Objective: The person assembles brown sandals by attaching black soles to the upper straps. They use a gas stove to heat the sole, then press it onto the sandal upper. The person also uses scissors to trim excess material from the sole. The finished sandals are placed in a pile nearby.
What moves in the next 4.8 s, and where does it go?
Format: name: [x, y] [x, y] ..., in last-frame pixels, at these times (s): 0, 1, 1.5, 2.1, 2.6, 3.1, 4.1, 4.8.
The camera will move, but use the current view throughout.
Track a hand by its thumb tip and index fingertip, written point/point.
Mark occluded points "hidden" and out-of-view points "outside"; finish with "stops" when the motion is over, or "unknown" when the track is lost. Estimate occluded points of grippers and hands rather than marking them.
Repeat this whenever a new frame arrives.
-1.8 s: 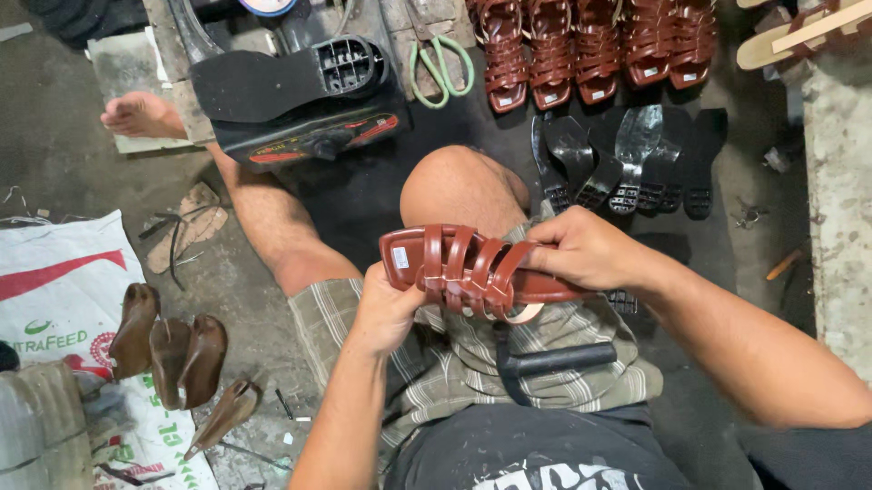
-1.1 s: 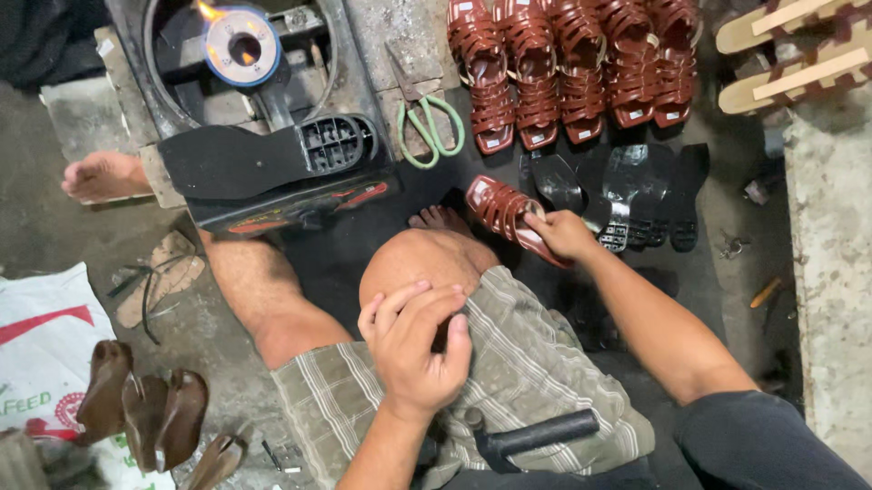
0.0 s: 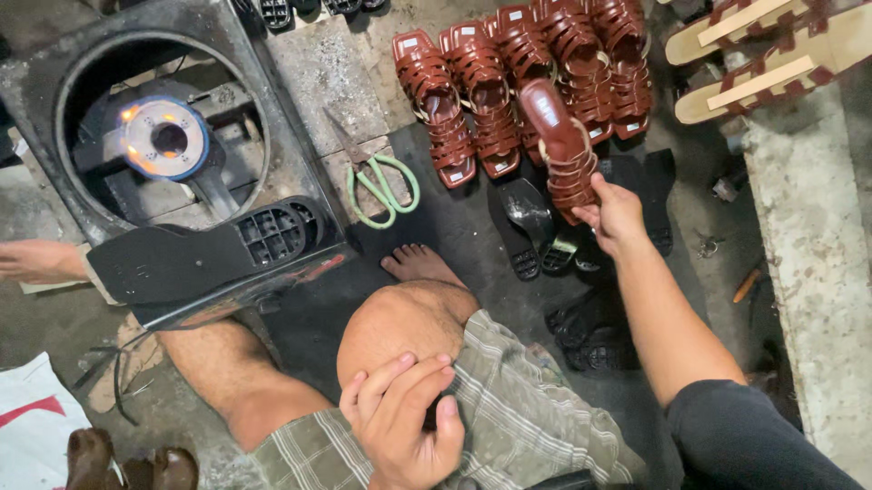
brown strappy sandal with black sole: [561, 147] [517, 96] stops
black rubber sole: [199, 253] [199, 253] [191, 284] [66, 322] [36, 325] outside outside outside
green-handled scissors: [371, 173] [371, 173] [371, 173] [360, 190] [288, 310] [405, 398] outside outside
left hand: [448, 394]/[446, 372] [446, 386]/[446, 372] [304, 287]/[254, 224] [81, 374]/outside [45, 379]/outside outside outside outside
right hand: [596, 172]/[582, 180] [559, 155]/[554, 153] [535, 308]/[533, 303] [389, 219]/[402, 183] [341, 293]/[332, 256] [396, 358]/[402, 330] outside outside

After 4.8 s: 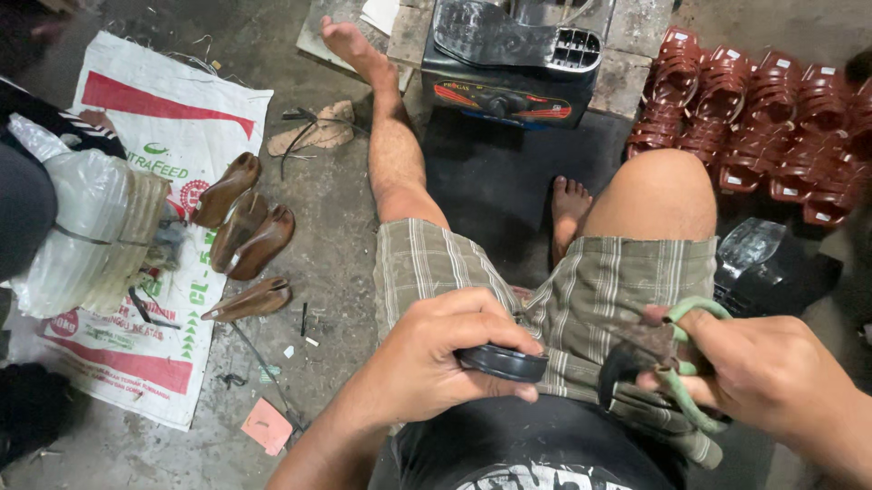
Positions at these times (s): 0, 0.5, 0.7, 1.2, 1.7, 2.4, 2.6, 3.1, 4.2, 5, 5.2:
black rubber sole: [493, 362] [511, 371] [511, 368] [509, 374] [450, 348] [368, 274] [383, 264] [452, 284] [511, 329] [482, 339] [493, 328]
green-handled scissors: [668, 354] [614, 376] [636, 369] [621, 379] [644, 364] [613, 356] [602, 357] [622, 341] [622, 359] [632, 380] [695, 319]
left hand: [532, 398]/[535, 348] [551, 415]/[554, 358] [550, 409]/[549, 357] [551, 411]/[551, 363] [522, 391]/[533, 354] [486, 324]/[482, 288] [476, 327]/[469, 295] [521, 340]/[502, 271] [525, 338]/[512, 312] [544, 386]/[540, 359] [550, 362]/[540, 331]
right hand: [651, 391]/[655, 323] [605, 415]/[610, 321] [628, 406]/[624, 320] [613, 407]/[613, 315] [661, 391]/[669, 336] [594, 384]/[589, 325] [576, 398]/[587, 327] [575, 374]/[578, 316] [598, 391]/[606, 322] [653, 413]/[636, 339] [674, 343]/[673, 284]

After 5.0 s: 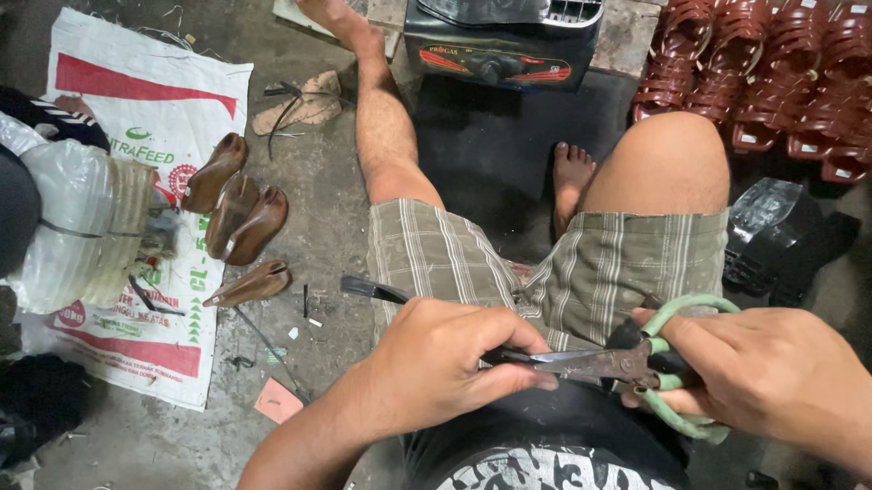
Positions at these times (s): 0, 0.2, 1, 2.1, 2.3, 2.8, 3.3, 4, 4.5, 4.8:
black rubber sole: [470, 340] [480, 328] [457, 312] outside outside outside outside [556, 282] [636, 261] [636, 261]
green-handled scissors: [638, 363] [705, 300] [654, 89] [620, 63] stops
brown strappy sandal upper with tan underside: hidden hidden hidden outside outside outside outside outside outside [648, 40]
left hand: [542, 382]/[536, 353] [547, 357]/[536, 322] [443, 262]/[457, 237] outside outside [481, 18]/outside outside [483, 270]/[482, 260] [601, 164]/[594, 121] outside
right hand: [660, 395]/[641, 319] [682, 325]/[681, 261] [630, 80]/[656, 74] outside outside outside outside outside outside [786, 114]/[800, 71]

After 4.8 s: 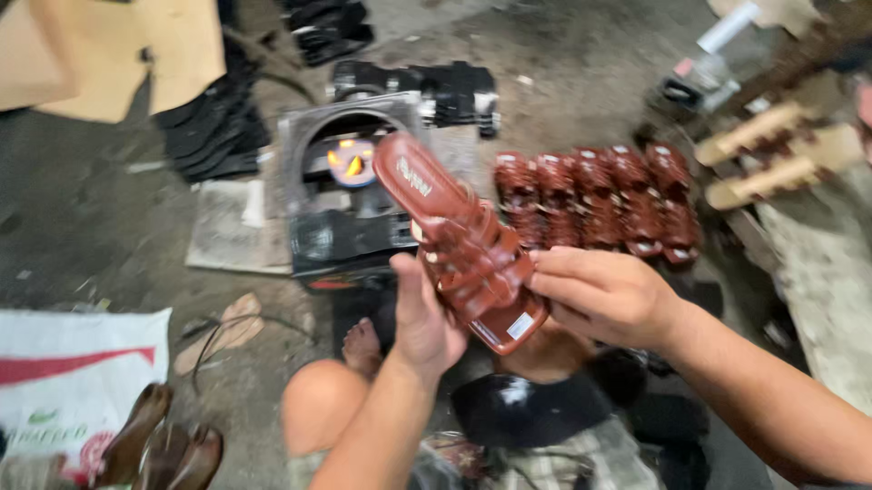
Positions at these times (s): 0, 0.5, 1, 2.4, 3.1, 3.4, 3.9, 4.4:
black rubber sole: [545, 406] [545, 406] [545, 406] [627, 387] outside outside outside outside
brown strappy sandal upper with tan underside: [461, 245] [353, 190] [286, 183] outside outside outside outside hidden
left hand: [404, 260]/[468, 215] [413, 264]/[336, 228] [441, 317]/[400, 262] outside/[404, 462] outside/[384, 485] outside outside outside
right hand: [553, 297]/[540, 279] [383, 215]/[381, 198] [288, 189]/[281, 174] [660, 402]/[661, 403] outside/[510, 482] outside outside outside

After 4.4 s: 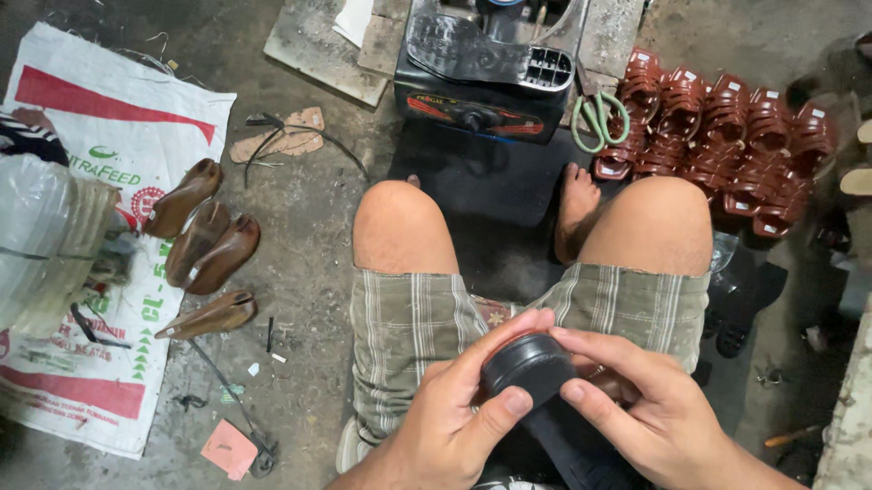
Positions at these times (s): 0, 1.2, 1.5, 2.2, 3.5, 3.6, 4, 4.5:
black rubber sole: [556, 415] [587, 342] [583, 353] [569, 357] [534, 342] [535, 339] [513, 290] [518, 303]
brown strappy sandal upper with tan underside: hidden [581, 293] [552, 311] [549, 318] [548, 296] [550, 296] [524, 315] [520, 309]
left hand: [524, 395]/[531, 313] [511, 409]/[511, 298] [556, 381]/[534, 294] [536, 330]/[540, 283] [528, 310]/[534, 288] [532, 303]/[542, 290] [425, 253]/[423, 234] [595, 335]/[609, 297]
right hand: [577, 393]/[562, 338] [681, 285]/[665, 263] [634, 297]/[633, 281] [636, 337]/[626, 325] [582, 316]/[580, 300] [579, 305]/[569, 296] [604, 342]/[617, 297] [612, 339]/[627, 300]

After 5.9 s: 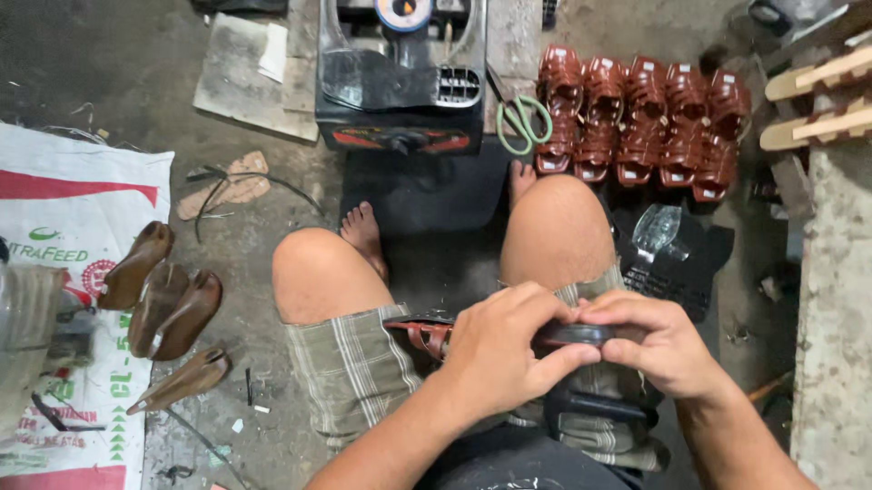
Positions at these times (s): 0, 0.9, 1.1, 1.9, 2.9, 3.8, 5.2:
black rubber sole: [501, 329] [620, 353] [595, 357] [511, 341] [519, 338] [501, 315] [468, 313]
brown strappy sandal upper with tan underside: [456, 338] [562, 327] [564, 336] [517, 362] [530, 348] [500, 304] [464, 301]
left hand: [587, 349]/[560, 320] [624, 466]/[590, 405] [562, 446]/[536, 390] [475, 401]/[462, 361] [479, 394]/[477, 357] [453, 311]/[457, 290] [390, 286]/[365, 258]
right hand: [608, 345]/[586, 315] [678, 442]/[668, 386] [607, 439]/[589, 389] [544, 365]/[532, 330] [508, 389]/[507, 366] [529, 334]/[504, 313] [525, 343]/[537, 324]

